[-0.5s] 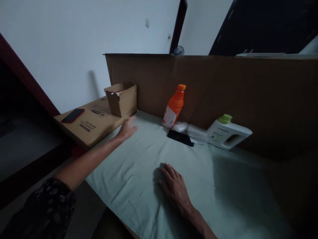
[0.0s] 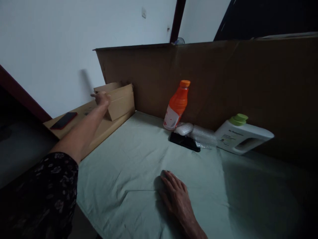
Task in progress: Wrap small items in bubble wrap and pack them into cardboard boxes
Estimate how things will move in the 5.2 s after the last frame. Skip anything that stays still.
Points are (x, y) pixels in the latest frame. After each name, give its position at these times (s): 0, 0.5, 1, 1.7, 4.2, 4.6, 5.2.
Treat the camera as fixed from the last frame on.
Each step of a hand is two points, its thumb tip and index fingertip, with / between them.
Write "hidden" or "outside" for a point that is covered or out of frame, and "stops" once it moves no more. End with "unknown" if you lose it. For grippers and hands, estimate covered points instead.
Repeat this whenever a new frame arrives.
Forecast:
cardboard box with red and blue snack packets: (124, 123) (138, 148) (155, 179) (168, 156) hidden (157, 152) (193, 149)
small folded bubble wrap piece: (184, 129) (184, 129) (184, 129) (184, 129) (235, 141) outside outside
right hand: (162, 190)/(159, 178) (171, 194)/(175, 172) (184, 234)/(184, 196) (218, 153)/(212, 149) (226, 132)/(220, 125) (222, 206)/(218, 186) (207, 181)/(208, 166)

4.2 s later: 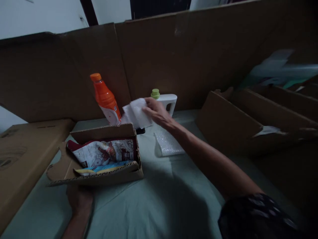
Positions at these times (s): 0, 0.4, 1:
cardboard box with red and blue snack packets: hidden (101, 154) (124, 133)
small folded bubble wrap piece: (138, 114) (193, 153) (193, 153)
right hand: (143, 107)/(139, 102) (156, 168)/(154, 153) (148, 152)/(147, 140)

